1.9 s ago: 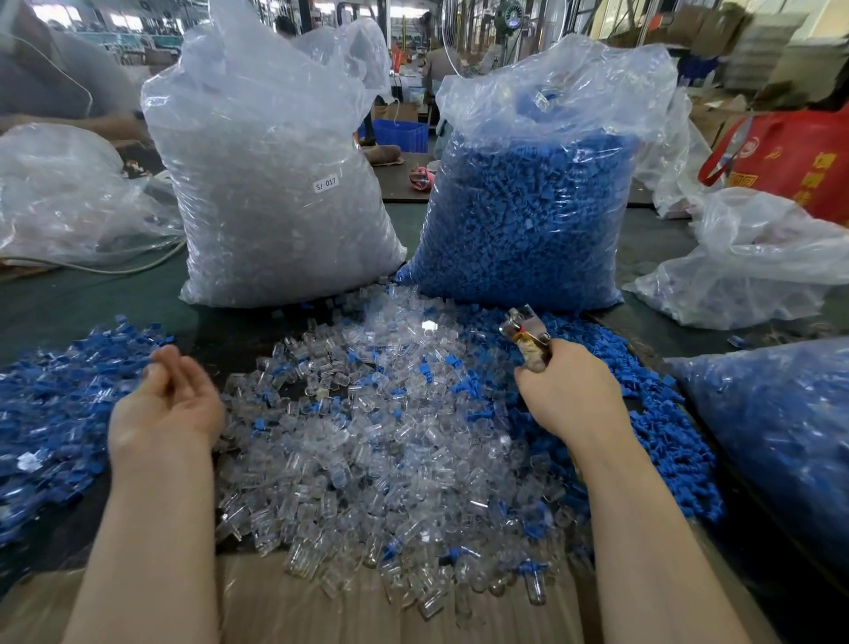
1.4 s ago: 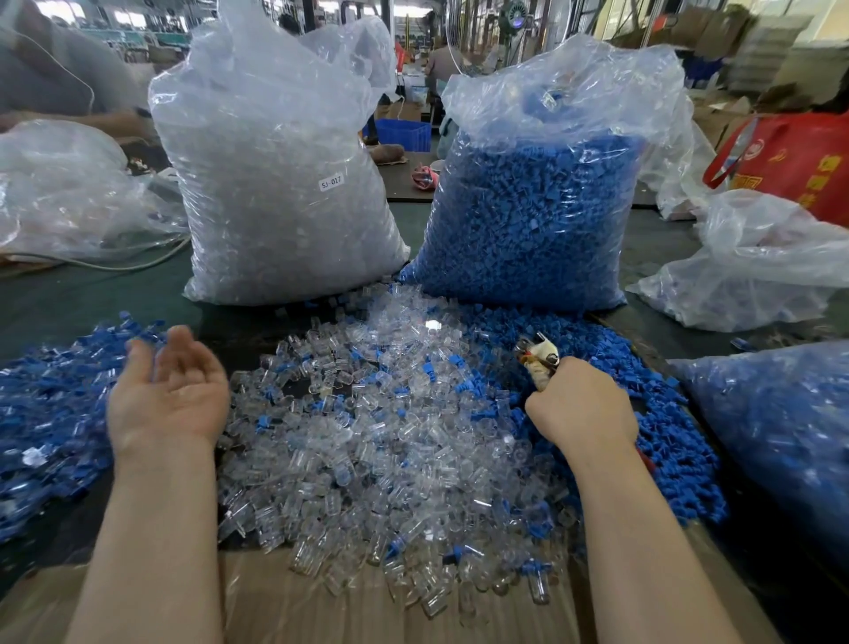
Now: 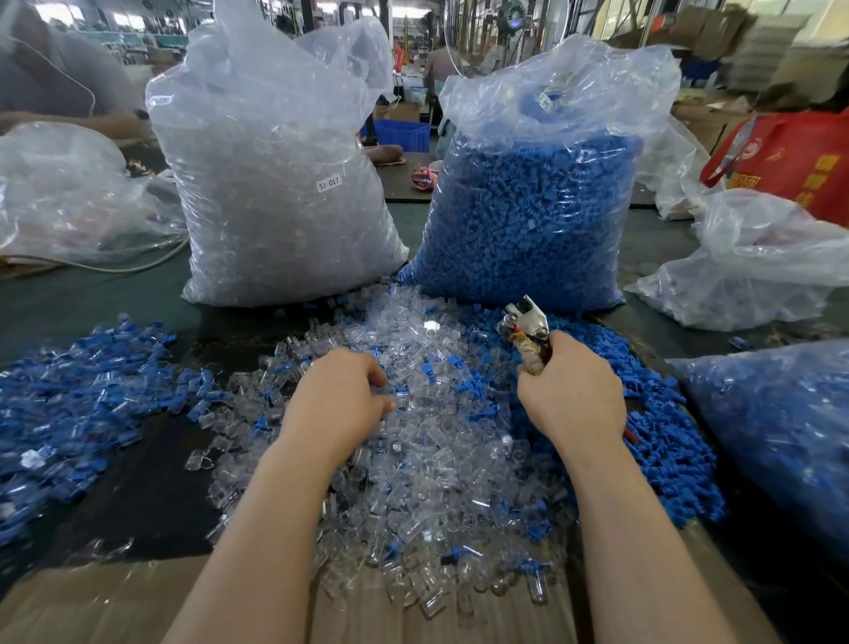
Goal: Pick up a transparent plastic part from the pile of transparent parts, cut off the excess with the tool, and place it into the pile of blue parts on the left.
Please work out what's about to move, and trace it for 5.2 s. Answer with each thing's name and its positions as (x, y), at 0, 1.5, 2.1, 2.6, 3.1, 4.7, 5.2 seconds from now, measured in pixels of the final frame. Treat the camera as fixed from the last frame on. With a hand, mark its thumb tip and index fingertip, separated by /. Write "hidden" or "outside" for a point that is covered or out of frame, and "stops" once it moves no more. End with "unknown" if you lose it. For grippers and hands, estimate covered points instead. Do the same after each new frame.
metal cutting pliers with taped handle: (529, 335) (507, 302) (496, 296) (492, 295) (477, 303) (516, 335) (556, 353)
small clear plastic part: (389, 393) (422, 339) (442, 324) (446, 324) (444, 328) (266, 316) hidden
small blue plastic insert: hidden (468, 334) (455, 324) (455, 320) (447, 323) (263, 309) hidden
left hand: (395, 397)/(385, 380) (421, 333)/(423, 344) (446, 332)/(438, 326) (455, 333)/(446, 324) (447, 331)/(441, 323) (268, 314)/(268, 309) unknown
right hand: (532, 363)/(544, 368) (477, 331)/(484, 339) (464, 323)/(473, 333) (461, 318)/(473, 326) (460, 341)/(453, 335) (511, 354)/(523, 367) (556, 389)/(570, 393)

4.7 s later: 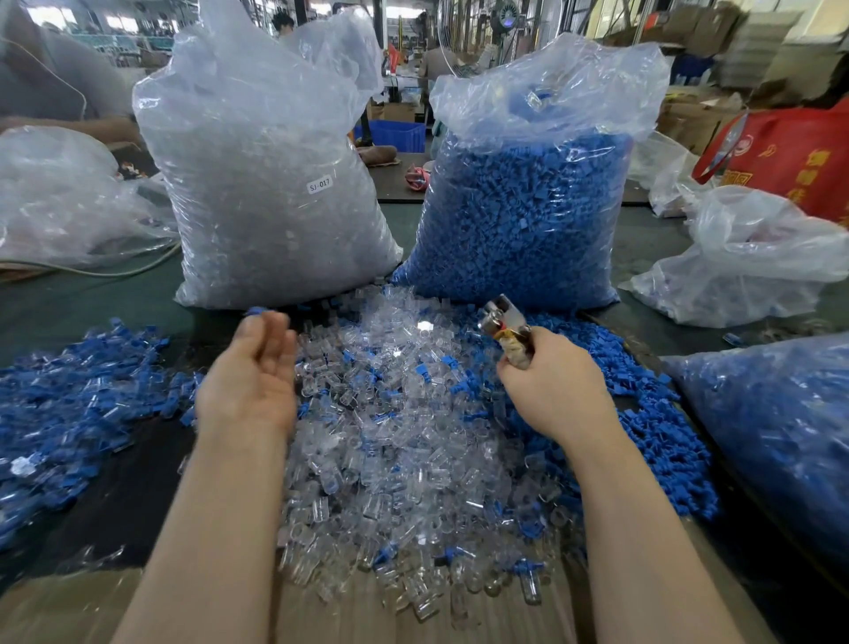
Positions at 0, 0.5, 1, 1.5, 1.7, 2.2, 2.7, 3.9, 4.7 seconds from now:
metal cutting pliers with taped handle: (509, 333) (550, 351) (534, 366) (524, 362) (526, 356) (512, 321) (479, 309) (478, 295) (459, 336)
small clear plastic part: hidden hidden hidden hidden (363, 397) (396, 350) (443, 346) (437, 323) (427, 323)
right hand: (505, 353)/(516, 365) (550, 387)/(564, 391) (538, 398)/(553, 396) (532, 398)/(543, 389) (531, 390)/(546, 392) (481, 346)/(498, 353) (448, 340)/(451, 345) (451, 317)/(464, 324) (450, 363)/(456, 369)

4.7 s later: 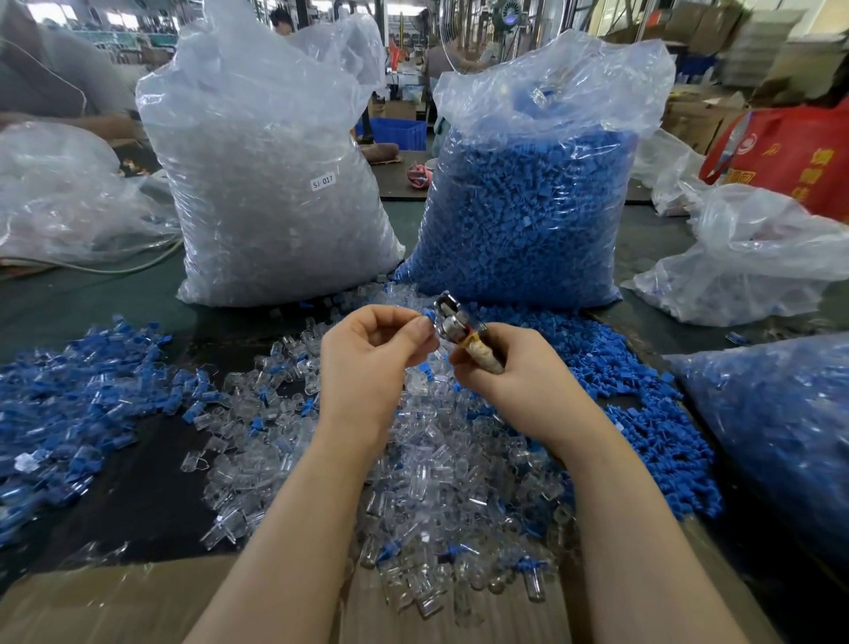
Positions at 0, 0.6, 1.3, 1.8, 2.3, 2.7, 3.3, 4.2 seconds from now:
metal cutting pliers with taped handle: (462, 333) (459, 336) (497, 338) (523, 352) (508, 368) (508, 362) (510, 336) (500, 289)
small clear plastic part: (430, 320) (429, 318) (208, 329) hidden hidden hidden hidden hidden
small clear plastic part: hidden hidden hidden hidden hidden hidden (390, 386) (443, 318)
small blue plastic insert: (435, 317) (433, 317) (202, 324) hidden hidden hidden hidden hidden
left hand: (425, 325)/(423, 322) (424, 322)/(422, 320) (213, 332)/(210, 326) (177, 327)/(176, 317) (384, 395)/(389, 376) (368, 386)/(382, 385) (380, 378)/(375, 379) (443, 323)/(439, 319)
right hand: (453, 361)/(459, 367) (467, 373)/(453, 375) (497, 361)/(512, 372) (527, 384)/(538, 383) (515, 395)/(530, 392) (515, 388)/(530, 388) (508, 358)/(520, 364) (463, 316)/(471, 319)

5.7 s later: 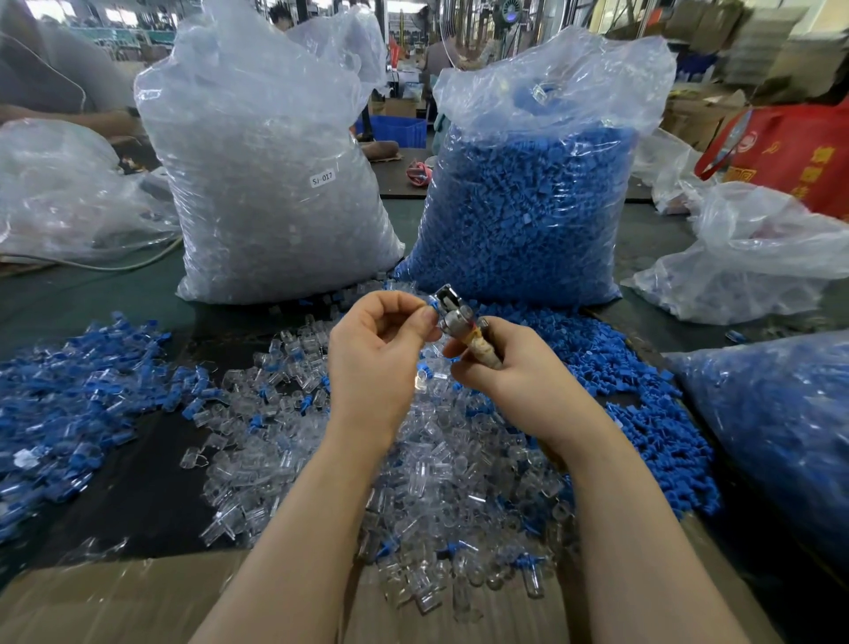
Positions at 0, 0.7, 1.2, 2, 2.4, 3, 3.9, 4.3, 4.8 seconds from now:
metal cutting pliers with taped handle: (463, 325) (468, 332) (525, 344) (520, 362) (522, 364) (514, 367) (513, 348) (510, 336) (512, 297)
small clear plastic part: (432, 311) (415, 316) hidden hidden hidden hidden hidden hidden hidden
small clear plastic part: hidden hidden hidden hidden hidden hidden (384, 384) (385, 379) (407, 344)
left hand: (426, 314)/(428, 313) (405, 314)/(405, 311) unknown
right hand: (452, 364)/(445, 354) (464, 359)/(464, 362) (525, 374)/(537, 374) (529, 393)/(542, 386) (536, 395)/(543, 394) (527, 394)/(538, 392) (518, 372)/(529, 371) (509, 353)/(523, 364) (480, 323)/(483, 328)

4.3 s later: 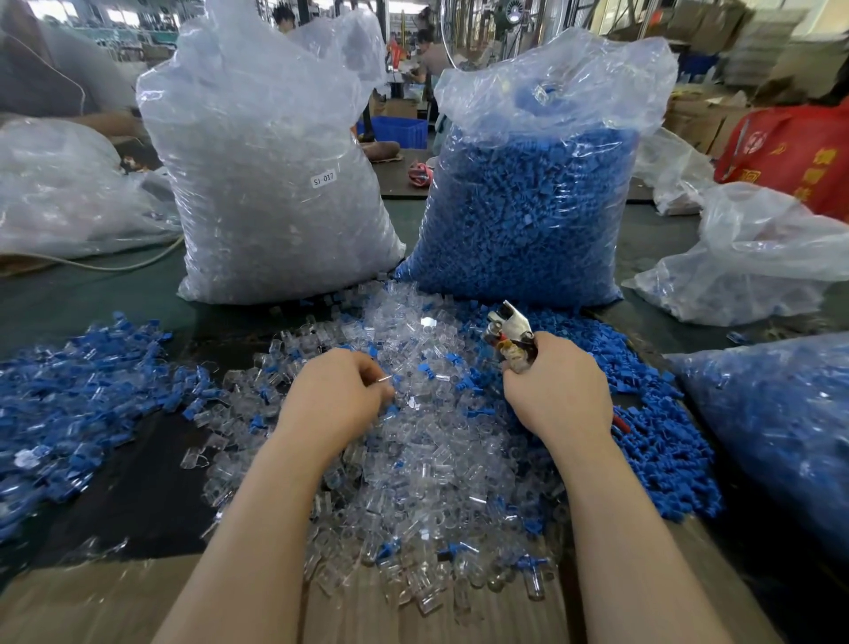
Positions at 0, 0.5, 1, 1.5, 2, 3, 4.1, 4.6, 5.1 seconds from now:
metal cutting pliers with taped handle: (512, 337) (514, 298) (480, 294) (487, 289) (476, 290) (471, 295) (456, 328) (504, 342) (531, 359)
small clear plastic part: (386, 380) (409, 345) (439, 333) (434, 318) (435, 310) (435, 315) (426, 308) hidden hidden
small blue plastic insert: hidden (474, 328) (444, 325) (446, 316) (442, 314) (435, 308) (427, 302) hidden hidden
left hand: (393, 380)/(390, 389) (420, 354)/(420, 337) (449, 337)/(457, 319) (431, 316)/(429, 308) (431, 311)/(436, 299) (433, 315)/(432, 313) (422, 311)/(422, 308) unknown
right hand: (511, 354)/(524, 365) (482, 324)/(485, 329) (452, 323)/(456, 325) (454, 316)/(459, 319) (445, 315)/(453, 319) (450, 327)/(446, 323) (454, 358)/(447, 359) (499, 364)/(515, 368) (531, 389)/(550, 393)

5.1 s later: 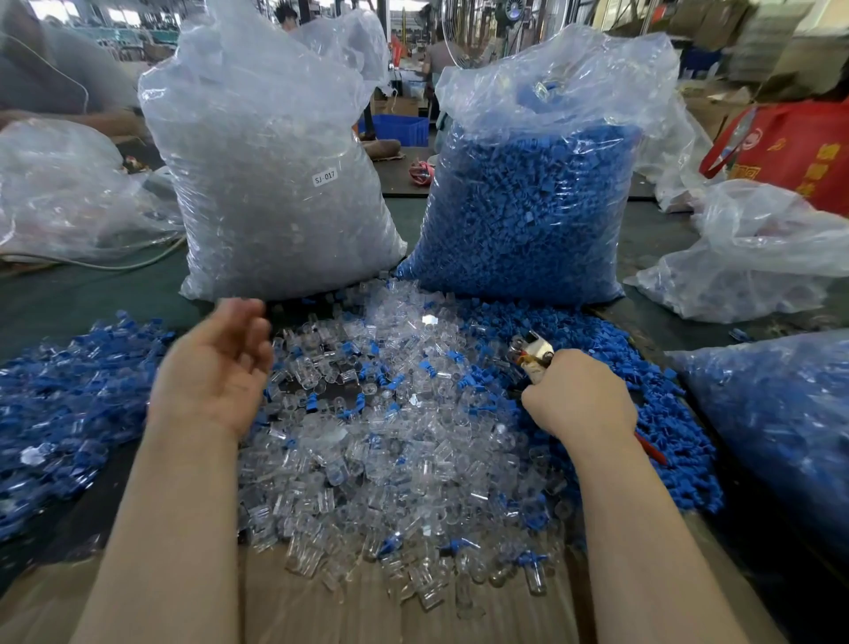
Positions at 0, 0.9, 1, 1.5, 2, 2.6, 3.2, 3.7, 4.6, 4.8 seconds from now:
metal cutting pliers with taped handle: (533, 357) (514, 364) (514, 360) (521, 347) (496, 342) (503, 326) (495, 300) (486, 298) (484, 321) (468, 333)
small clear plastic part: hidden hidden hidden (382, 353) (376, 350) (400, 337) (436, 329) (452, 332) (438, 322) (440, 320)
small blue plastic insert: hidden hidden hidden hidden hidden hidden hidden (459, 326) (441, 315) (442, 314)
left hand: (235, 304)/(250, 296) (372, 387)/(373, 382) (371, 388)/(373, 373) (377, 353)/(390, 350) (384, 356)/(386, 335) (401, 343)/(397, 332) (441, 339)/(435, 327) (458, 334)/(461, 321) (436, 324)/(434, 314) (437, 323)/(438, 315)
right hand: (533, 386)/(552, 391) (518, 387)/(529, 386) (514, 385)/(524, 381) (522, 373)/(533, 371) (480, 362)/(503, 376) (484, 346)/(496, 360) (469, 328)/(485, 345) (466, 329)/(481, 346) (467, 348)/(472, 351) (457, 362)/(462, 359)

